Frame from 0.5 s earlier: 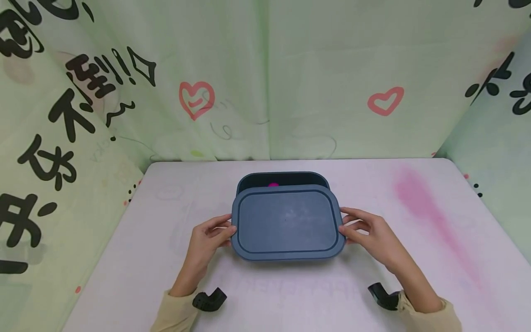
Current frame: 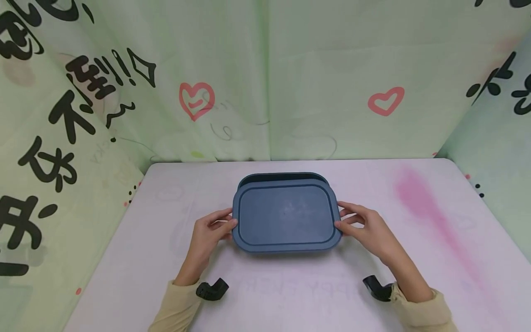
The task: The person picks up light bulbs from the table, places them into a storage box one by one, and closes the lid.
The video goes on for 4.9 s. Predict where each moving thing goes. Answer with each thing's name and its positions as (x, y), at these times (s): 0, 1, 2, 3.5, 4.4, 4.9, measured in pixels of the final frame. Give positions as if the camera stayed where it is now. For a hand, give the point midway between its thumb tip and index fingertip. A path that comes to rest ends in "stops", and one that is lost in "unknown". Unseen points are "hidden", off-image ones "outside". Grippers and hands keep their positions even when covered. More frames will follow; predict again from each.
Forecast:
blue storage box lid: (286, 216) (284, 205) (284, 199) stops
left hand: (243, 214) (244, 203) (245, 197) (246, 197) (246, 197) (241, 195)
right hand: (341, 211) (337, 201) (336, 196) stops

